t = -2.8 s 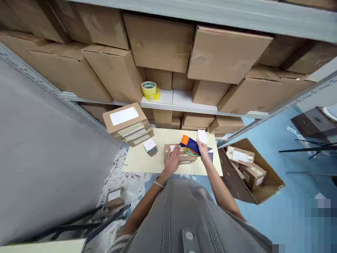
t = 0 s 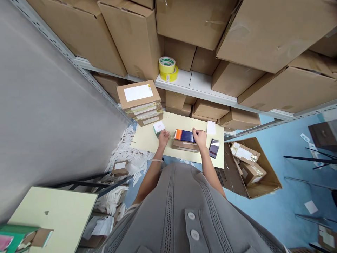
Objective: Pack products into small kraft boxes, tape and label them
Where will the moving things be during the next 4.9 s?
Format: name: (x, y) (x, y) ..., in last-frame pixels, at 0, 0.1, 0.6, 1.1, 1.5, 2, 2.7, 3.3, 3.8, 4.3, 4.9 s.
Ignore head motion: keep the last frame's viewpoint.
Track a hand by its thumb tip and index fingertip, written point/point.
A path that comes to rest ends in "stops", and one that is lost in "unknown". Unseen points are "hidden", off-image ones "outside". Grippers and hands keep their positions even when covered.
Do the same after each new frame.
blue and orange tape dispenser: (185, 136) (185, 136) (184, 136) (184, 137) (184, 137) (188, 139) (215, 146) (208, 148) (208, 154) (208, 156) (216, 154)
left hand: (169, 133)/(168, 134) (171, 134)/(169, 135) (174, 136)/(172, 139) (179, 151)/(178, 135) (181, 151)/(183, 131) (177, 150)/(181, 132) (175, 150)/(180, 133) (173, 154)/(177, 137) (172, 154)/(175, 138) (173, 154)/(177, 138) (176, 154)/(177, 137)
right hand: (194, 128)/(193, 138) (193, 128)/(193, 138) (192, 128)/(192, 137) (192, 129)/(192, 138) (191, 130)/(191, 137) (195, 131)/(195, 139) (221, 140)/(221, 146) (210, 140)/(212, 143) (212, 148)/(212, 152) (215, 151)/(214, 155) (225, 147)/(222, 155)

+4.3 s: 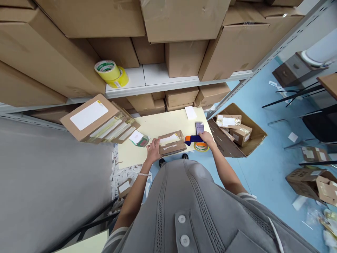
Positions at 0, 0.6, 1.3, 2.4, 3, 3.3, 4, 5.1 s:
blue and orange tape dispenser: (196, 141) (201, 136) (209, 137) (187, 115) (155, 91) (148, 76) stops
small kraft box: (172, 143) (172, 141) (171, 141) (172, 140) (172, 140) (172, 139) (172, 140) (180, 130)
left hand: (163, 155)/(159, 139) (165, 154)/(160, 138) (163, 154)/(157, 139) (166, 154)/(161, 137) (166, 154)/(161, 137) (166, 154)/(161, 137) (167, 154)/(160, 138) (169, 140)/(163, 132)
right hand: (199, 133)/(201, 137) (206, 127)/(207, 135) (212, 128)/(216, 136) (194, 101)/(190, 113) (153, 92)/(161, 93) (145, 78)/(151, 77) (155, 85)/(158, 76) (195, 144)/(195, 143)

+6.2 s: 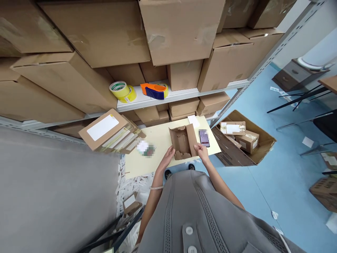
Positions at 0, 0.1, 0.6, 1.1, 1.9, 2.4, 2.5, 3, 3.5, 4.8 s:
small kraft box: (183, 142) (183, 142) (177, 147) (182, 153) (178, 150) (176, 151) (176, 150) (177, 150) (178, 150) (176, 141)
left hand: (175, 149)/(173, 145) (175, 150)/(172, 146) (168, 149)/(158, 141) (169, 153)/(166, 144) (162, 157)/(163, 156) (162, 157)/(159, 153) (163, 157)/(158, 152) (167, 159)/(166, 153) (172, 162)/(165, 151) (167, 160)/(151, 144)
right hand: (194, 145)/(198, 150) (194, 145)/(197, 150) (189, 147)/(191, 151) (191, 145)/(189, 148) (184, 138)/(183, 140) (187, 145)/(185, 143) (188, 147)/(186, 145) (189, 147)/(191, 142) (191, 150)/(192, 140) (200, 135)/(193, 132)

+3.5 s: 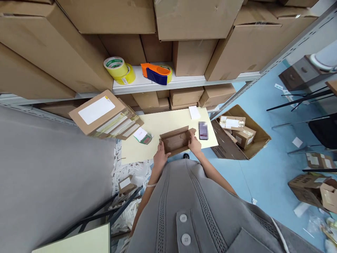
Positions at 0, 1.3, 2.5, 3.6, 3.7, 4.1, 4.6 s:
small kraft box: (176, 141) (177, 132) (141, 241) outside outside outside outside
left hand: (170, 152)/(162, 141) (166, 151)/(150, 134) (165, 251)/outside outside outside outside outside
right hand: (190, 142)/(191, 132) (202, 128)/(195, 124) (140, 217)/(127, 210) outside outside outside outside

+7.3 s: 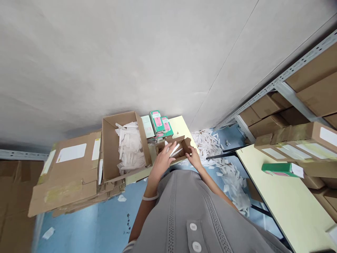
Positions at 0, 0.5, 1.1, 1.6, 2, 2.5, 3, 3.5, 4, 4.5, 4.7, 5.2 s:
small kraft box: (174, 150) (174, 150) (173, 150) (172, 153) (174, 154) (204, 157) (267, 202) (321, 233) (333, 213) (325, 208) stops
green and pink product carton: (282, 169) (282, 169) (282, 169) (282, 169) (282, 169) (282, 169) (282, 169) (282, 169) (282, 169) (282, 169) (282, 168) (300, 166)
bunch of white paper strips: (173, 148) (171, 146) (176, 153) (176, 153) (178, 154) (211, 162) (275, 211) (315, 232) (321, 210) (313, 207) stops
left hand: (173, 158)/(177, 143) (173, 148)/(169, 135) (174, 152)/(172, 142) (164, 158)/(161, 151) (165, 161)/(161, 156) (194, 159)/(191, 153) (256, 199)/(249, 187) (306, 216)/(303, 207) (317, 201)/(314, 192) (300, 177)/(306, 171) (295, 174)/(298, 169) (319, 170)/(308, 156)
right hand: (187, 154)/(187, 147) (187, 153)/(187, 146) (187, 153)/(187, 146) (188, 157)/(187, 149) (189, 161)/(190, 152) (221, 171)/(224, 163) (290, 232)/(292, 225) outside outside outside outside outside

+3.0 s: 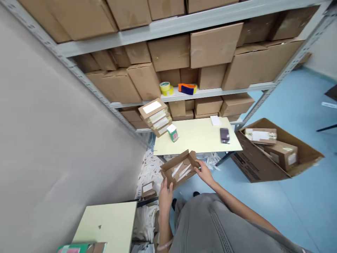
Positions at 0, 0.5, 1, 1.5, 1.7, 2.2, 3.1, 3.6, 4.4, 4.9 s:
small kraft box: (179, 169) (202, 142) (196, 126) stops
green and pink product carton: (173, 133) (173, 133) (173, 133) (173, 133) (172, 132) (166, 129) (196, 126) stops
bunch of white paper strips: (182, 171) (202, 145) (196, 129) (196, 130) (196, 130) (196, 130) hidden hidden hidden hidden
left hand: (170, 183)/(166, 178) (191, 147)/(189, 142) (188, 131)/(186, 127) (176, 129)/(175, 123) (174, 131)/(172, 127) (165, 126)/(157, 124) (190, 120)/(186, 121) (192, 123)/(188, 123) (189, 132)/(185, 128) (189, 132)/(188, 128)
right hand: (196, 167)/(194, 161) (214, 150)/(216, 145) (207, 129)/(208, 124) (206, 129)/(207, 125) (206, 129)/(207, 125) (206, 129)/(206, 125) (206, 120)/(205, 121) (206, 125)/(205, 125) (209, 128)/(211, 125) (208, 130)/(208, 125)

